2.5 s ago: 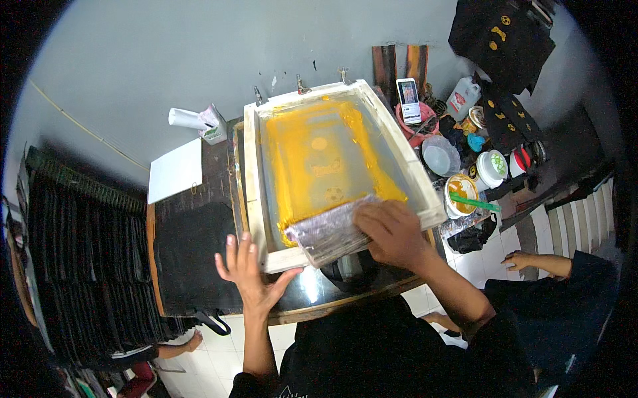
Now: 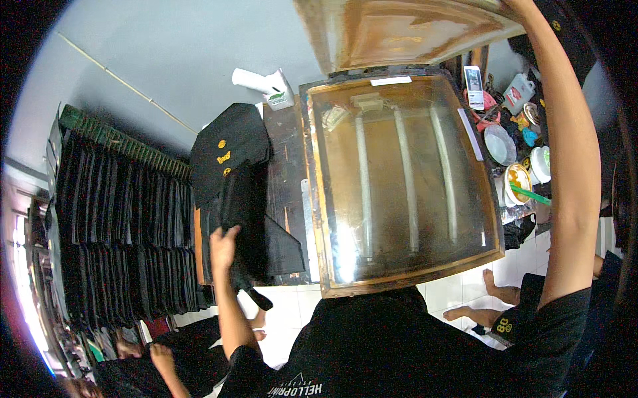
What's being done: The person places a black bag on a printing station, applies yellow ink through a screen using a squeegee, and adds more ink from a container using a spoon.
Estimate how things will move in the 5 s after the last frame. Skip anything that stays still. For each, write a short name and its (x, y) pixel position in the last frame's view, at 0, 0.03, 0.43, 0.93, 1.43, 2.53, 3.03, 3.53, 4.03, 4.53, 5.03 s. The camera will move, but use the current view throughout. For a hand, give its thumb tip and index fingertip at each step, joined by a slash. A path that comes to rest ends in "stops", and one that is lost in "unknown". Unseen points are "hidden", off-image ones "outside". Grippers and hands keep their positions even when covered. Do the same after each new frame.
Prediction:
white wooden screen printing frame: (399, 30) (399, 30) (398, 23) (404, 26) (387, 14) (378, 21) (384, 14) (391, 8) (390, 8) (393, 10) (397, 6)
black tote bag: (282, 254) (282, 254) (282, 254) (282, 254) (240, 228) (183, 285) (438, 185) (414, 183) (411, 184) (409, 190) (421, 187)
black tote bag: (242, 224) (242, 226) (373, 193) (423, 165) (451, 95) stops
left hand: (237, 227)/(235, 226) (231, 229)/(230, 227) (371, 220)/(361, 197) (454, 150)/(426, 145) (275, 248)/(251, 241) (107, 250)/(101, 237) (425, 218)/(415, 193) (337, 165)/(310, 160) (328, 200)/(290, 188) (318, 225)/(297, 217) (364, 199)/(341, 201)

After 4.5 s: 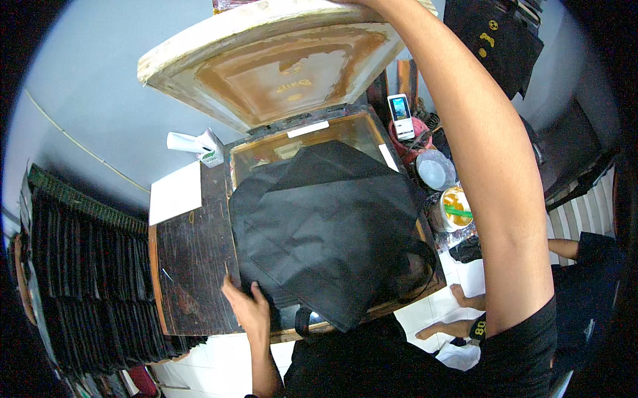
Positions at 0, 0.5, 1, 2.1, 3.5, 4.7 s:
white wooden screen printing frame: (284, 65) (285, 61) (284, 64) (284, 59) (288, 59) (331, 185)
ink-stained squeegee: (239, 4) outside (240, 4) outside outside (326, 217)
black tote bag: (327, 244) (332, 242) (330, 237) (320, 220) hidden (241, 218)
left hand: (252, 281)/(230, 276) (292, 253)/(271, 256) (275, 250)/(267, 256) (329, 158)/(326, 145) unknown
right hand: outside outside outside outside outside (355, 228)/(351, 207)

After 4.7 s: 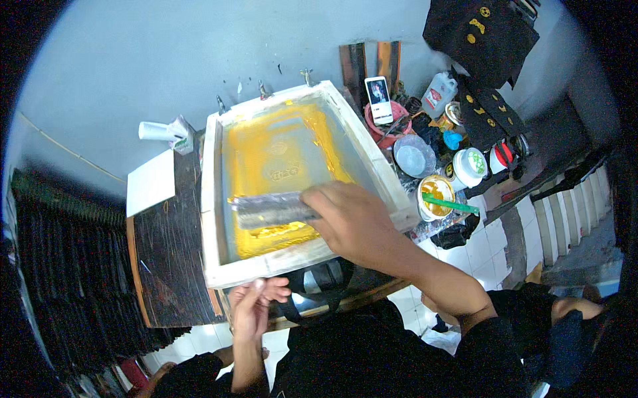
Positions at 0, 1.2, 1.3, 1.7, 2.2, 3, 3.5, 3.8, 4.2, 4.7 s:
white wooden screen printing frame: (294, 174) (296, 185) (296, 187) (287, 185) (287, 185) (286, 185) (253, 133) (242, 72) (238, 67) (243, 54)
ink-stained squeegee: (282, 210) (274, 130) (269, 118) (270, 135) (275, 176) (301, 249) (227, 53) (210, 32) (193, 10) outside
black tote bag: (314, 284) (314, 284) (314, 284) (314, 284) (314, 284) (314, 284) (285, 200) (250, 201) (152, 222) (152, 278)
black tote bag: (303, 142) (303, 142) (303, 142) (303, 142) (303, 142) (303, 142) (303, 142) (303, 142) (303, 142) (292, 203)
left hand: (259, 277)/(273, 271) (274, 293)/(292, 279) (273, 294)/(292, 280) (247, 191)/(245, 177) (260, 188)/(251, 175) (273, 284)/(233, 254) (235, 225)/(217, 229) (188, 228)/(185, 225) (139, 223)/(130, 220) (326, 144)/(332, 131)
right hand: (314, 222)/(309, 199) (284, 123)/(276, 108) (279, 119)/(272, 101) (280, 142)/(287, 126) (294, 178)/(294, 165) (329, 252)/(313, 239) (282, 49)/(280, 34) outside outside outside

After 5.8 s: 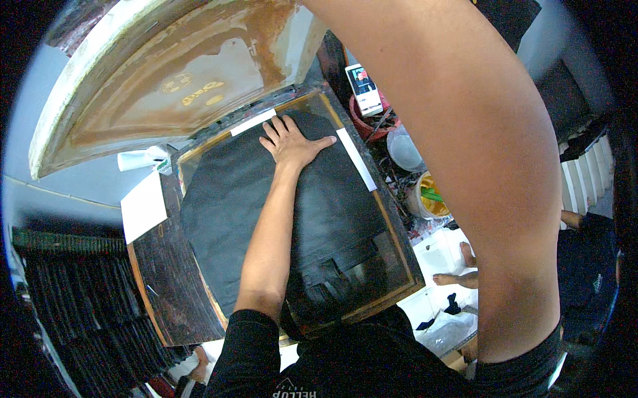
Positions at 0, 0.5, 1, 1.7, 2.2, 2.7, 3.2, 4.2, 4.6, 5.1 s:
white wooden screen printing frame: hidden (177, 79) (264, 196) (279, 196) (280, 200) (272, 205) (272, 205) (226, 226) (189, 131) (185, 97)
ink-stained squeegee: hidden (74, 33) (220, 224) (284, 263) (236, 128) (244, 158) (261, 221) (180, 179) (138, 80) (108, 56)
black tote bag: (284, 204) (284, 209) (182, 252) (182, 252) (182, 252) (182, 252) (182, 252) (291, 246) (260, 219) (163, 263)
black tote bag: hidden hidden hidden hidden hidden hidden hidden hidden (324, 277) (266, 233)
left hand: (333, 141)/(283, 116) (333, 138)/(282, 115) (241, 300)/(249, 275) (287, 311)/(297, 295) (285, 315)/(300, 296) (223, 200)/(210, 183) (245, 239)/(235, 226) (228, 252)/(197, 247) (193, 253)/(194, 256) (254, 167)/(241, 151)

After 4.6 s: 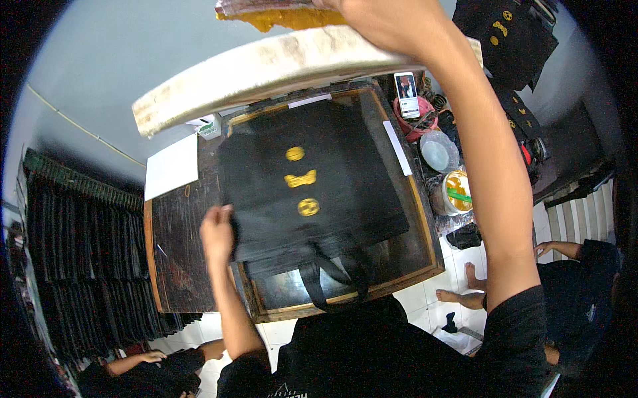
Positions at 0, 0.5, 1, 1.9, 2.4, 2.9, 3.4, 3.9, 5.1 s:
white wooden screen printing frame: (299, 68) (294, 46) (295, 40) (297, 34) (331, 138) (323, 175) (324, 170) stops
ink-stained squeegee: (284, 12) outside outside outside (295, 85) (333, 218) (304, 125) (300, 121) (332, 226)
black tote bag: (304, 184) (195, 209) (195, 209) (195, 209) hidden hidden hidden hidden hidden
black tote bag: (391, 204) (322, 184) (331, 177) (320, 188) (242, 208) stops
left hand: (227, 207)/(225, 213) (305, 139)/(294, 123) (339, 103)/(336, 101) (376, 129)/(331, 103) (290, 202)/(299, 183) (313, 273)/(324, 263) (314, 275)/(328, 262) (294, 197)/(293, 179) (295, 267)/(241, 244)
right hand: outside outside outside outside (338, 107)/(337, 80) (361, 224)/(351, 211) (317, 126)/(313, 113) (312, 124)/(313, 111) (365, 228)/(351, 212)

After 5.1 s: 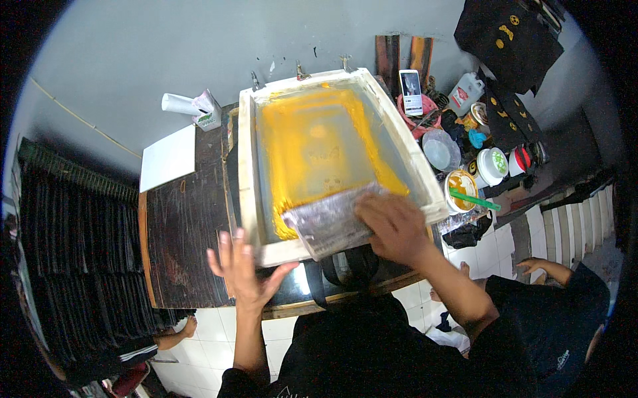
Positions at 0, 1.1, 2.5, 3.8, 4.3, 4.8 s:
white wooden screen printing frame: (329, 161) (292, 37) (307, 25) (326, 164) (328, 165) (322, 160)
ink-stained squeegee: (337, 221) hidden outside (337, 234) (308, 113) (300, 104)
black tote bag: (344, 267) (171, 196) (250, 138) (250, 138) hidden hidden
black tote bag: hidden (297, 185) (333, 166) (350, 267) stops
left hand: (296, 263)/(242, 238) (121, 216)/(117, 217) (379, 124)/(335, 97) (313, 262)/(317, 271) (306, 271)/(315, 269) (290, 186)/(292, 178)
right hand: (371, 224)/(357, 207) outside outside (361, 234)/(354, 221) (323, 110)/(316, 99) (311, 104)/(313, 90)

